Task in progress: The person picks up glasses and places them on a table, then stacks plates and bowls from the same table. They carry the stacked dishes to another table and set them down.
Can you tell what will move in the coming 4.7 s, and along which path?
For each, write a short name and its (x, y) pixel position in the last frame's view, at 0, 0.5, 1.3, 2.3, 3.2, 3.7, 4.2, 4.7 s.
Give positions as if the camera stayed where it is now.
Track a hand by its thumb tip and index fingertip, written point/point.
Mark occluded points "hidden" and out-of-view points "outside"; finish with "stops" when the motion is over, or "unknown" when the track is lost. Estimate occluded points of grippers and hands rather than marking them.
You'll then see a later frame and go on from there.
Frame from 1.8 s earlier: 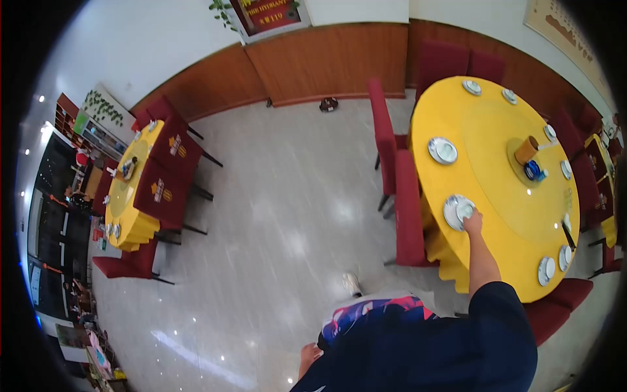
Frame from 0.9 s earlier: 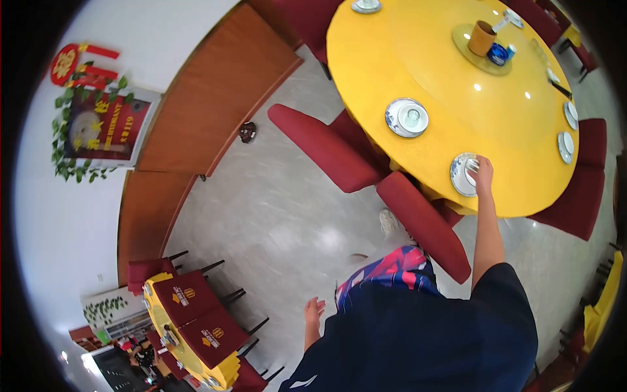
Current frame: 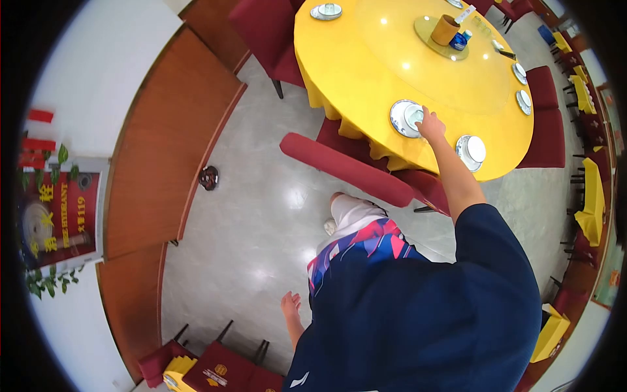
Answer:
clear drinking glass: hidden hidden (228, 106) (195, 66) (235, 19) (230, 28) (239, 11) outside
clear drinking glass: (414, 117) (415, 115) (227, 107) (204, 64) (248, 21) (242, 31) (252, 16) outside
clear drinking glass: (328, 9) (328, 9) (328, 9) (328, 9) (328, 9) (328, 9) (330, 9) outside
left hand: (289, 292)/(290, 290) (250, 212)/(253, 213) (233, 106)/(242, 107) (201, 55)/(211, 59) outside outside (326, 10)/(330, 10) outside
right hand: (417, 123)/(425, 105) (415, 113)/(423, 106) (219, 105)/(225, 92) (196, 54)/(203, 57) (254, 10)/(253, 13) (246, 25)/(248, 27) (253, 10)/(256, 12) outside

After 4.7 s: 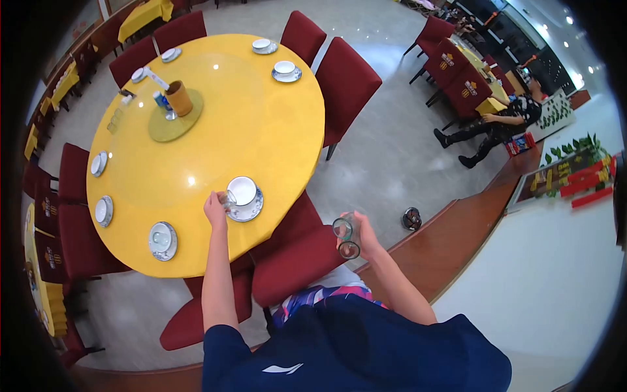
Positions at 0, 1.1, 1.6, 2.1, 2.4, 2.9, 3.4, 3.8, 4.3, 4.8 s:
clear drinking glass: (349, 249) (329, 312) (273, 367) (251, 346) (174, 364) (107, 358) (78, 318) (53, 287) (41, 265) (38, 244)
clear drinking glass: (343, 227) (330, 293) (280, 352) (254, 330) (170, 348) (100, 345) (73, 307) (50, 277) (40, 256) (38, 236)
clear drinking glass: (226, 199) (150, 270) (149, 277) (148, 284) (143, 346) (105, 351) (78, 319) (55, 290) (45, 262) (42, 236)
clear drinking glass: (160, 238) (160, 238) (162, 239) (152, 267) (153, 335) (108, 344) (80, 313) (56, 281) (46, 252) (44, 229)
left hand: (216, 192)/(223, 191) (146, 255)/(144, 255) (164, 239)/(155, 228) (145, 267)/(150, 262) (138, 331)/(149, 330) (99, 342)/(105, 340) (73, 309)/(76, 305) (49, 277)/(54, 274) (41, 248)/(45, 246) (40, 223)/(43, 222)
right hand: (356, 212)/(341, 216) (344, 286)/(330, 288) (294, 351)/(283, 343) (268, 325)/(256, 320) (172, 337)/(165, 336) (95, 334)/(99, 337) (70, 297)/(73, 302) (49, 267)/(49, 273) (39, 247)/(39, 250) (38, 231)/(39, 230)

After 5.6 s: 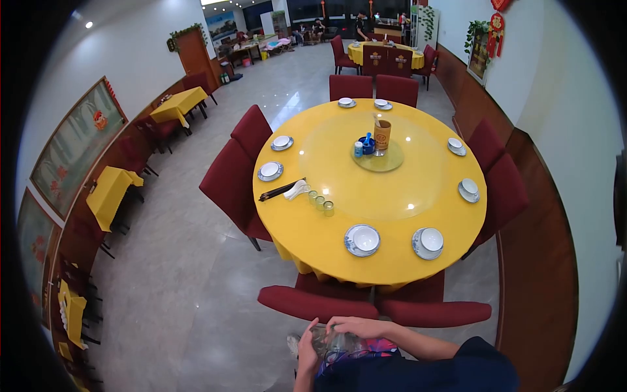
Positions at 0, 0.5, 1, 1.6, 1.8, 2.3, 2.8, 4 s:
clear drinking glass: (355, 346) (263, 333) (275, 298) (314, 252) (316, 253) (291, 206) hidden (314, 206)
clear drinking glass: (338, 343) (264, 321) (285, 287) (318, 249) (323, 251) (303, 206) (306, 200) (306, 200)
clear drinking glass: (321, 351) (255, 334) (250, 293) hidden hidden hidden hidden (282, 222)
clear drinking glass: (320, 336) (251, 317) (255, 277) (289, 216) (294, 203) (299, 191) stops
left hand: (309, 330)/(317, 320) (234, 309)/(244, 303) (246, 267)/(251, 261) (294, 219)/(291, 203) (299, 206)/(294, 191) (298, 191)/(299, 179) (295, 193)/(298, 180) (277, 209)/(282, 205)
right hand: (336, 330)/(329, 334) (263, 303)/(258, 307) (294, 274)/(283, 274) (314, 244)/(327, 243) (321, 244)/(333, 246) (297, 199)/(310, 201) (298, 195)/(311, 195) (288, 215)/(303, 213)

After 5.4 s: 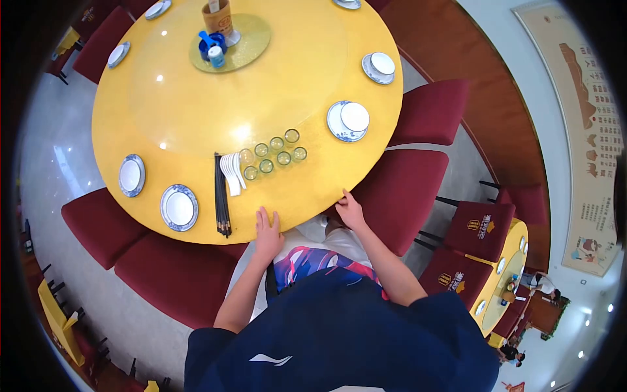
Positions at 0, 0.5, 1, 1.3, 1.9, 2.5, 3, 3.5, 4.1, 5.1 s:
small white bowl: (355, 117) (355, 117) (355, 117) (355, 117) (363, 126) (304, 186) stops
small white bowl: (179, 208) (179, 208) (179, 208) (179, 208) (179, 208) (183, 207) (286, 204) (307, 185) stops
small white bowl: (129, 175) (129, 175) (129, 175) (129, 175) (129, 175) (129, 175) (129, 175) (129, 175) (130, 175) (281, 202)
left hand: (280, 235)/(276, 213) (289, 225)/(274, 211) (327, 263)/(315, 257) (324, 286)/(317, 282) (222, 251)/(230, 252) (177, 217)/(183, 222) (271, 205)/(270, 212) (263, 183)/(269, 197) (128, 180)/(139, 187) (276, 213)/(281, 223)
right hand: (337, 205)/(344, 189) (368, 239)/(367, 230) (377, 194)/(373, 200) (361, 130)/(357, 139) (364, 137)/(361, 143) (314, 193)/(314, 202) (315, 198)/(312, 211) (318, 190)/(317, 200) (326, 189)/(323, 203) (385, 74)/(379, 83)

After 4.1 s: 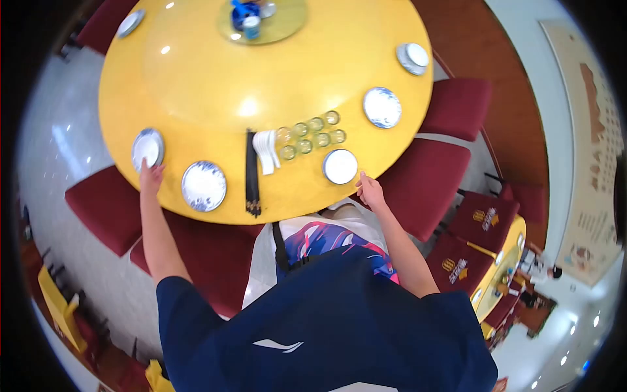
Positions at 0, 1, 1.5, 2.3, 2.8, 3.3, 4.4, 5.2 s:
small white bowl: (339, 168) (339, 168) (339, 168) (341, 166) (332, 183) (351, 158) (346, 162) (346, 162)
small white bowl: (341, 166) (341, 166) (341, 166) (338, 168) (328, 187) (349, 163) stops
small white bowl: (146, 150) (325, 183) (345, 164) (339, 169) (326, 190) (348, 166) stops
small white bowl: (417, 55) (417, 55) (417, 60) (378, 155) (344, 161) (354, 152) (344, 161) (344, 161)
left hand: (143, 156)/(155, 163) (317, 195)/(321, 205) (337, 174)/(342, 185) (334, 170)/(327, 173) (323, 190)/(320, 190) (339, 165)/(331, 162) (339, 172)/(320, 167) (229, 382)/(231, 371)
right hand: (363, 173)/(358, 186) (419, 64)/(412, 72) (415, 64)/(412, 68) (388, 156)/(386, 164) (356, 159)/(357, 163) (363, 162)/(365, 167) (363, 165)/(376, 177) (241, 281)/(246, 274)

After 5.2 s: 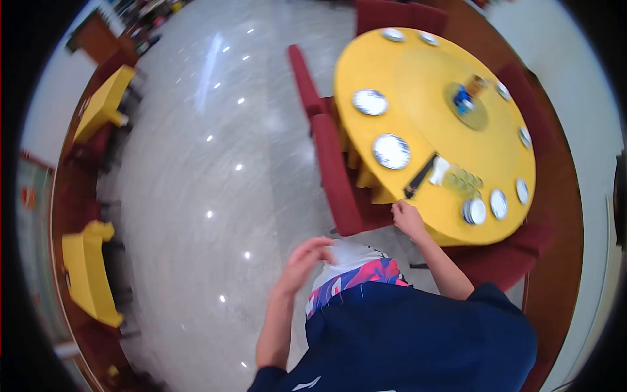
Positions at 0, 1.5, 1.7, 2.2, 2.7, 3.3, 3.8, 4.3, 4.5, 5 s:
small white bowl: (394, 33) (394, 33) (394, 33) (394, 33) (394, 33) (395, 33) (401, 33) (429, 30) (429, 33) (428, 38)
left hand: (318, 250)/(333, 244) (210, 0)/(201, 13) (252, 12)/(241, 22) (226, 58)/(225, 60) (259, 28)/(261, 29) outside (334, 0)/(332, 2) outside outside (424, 4)/(422, 6)
right hand: (395, 206)/(396, 209) (306, 55)/(310, 59) (300, 44)/(298, 51) (304, 27)/(306, 28) (335, 23)/(333, 22) (389, 34)/(386, 35) (394, 35)/(392, 33) (423, 31)/(421, 30) (424, 34)/(422, 32) (422, 37)/(420, 39)

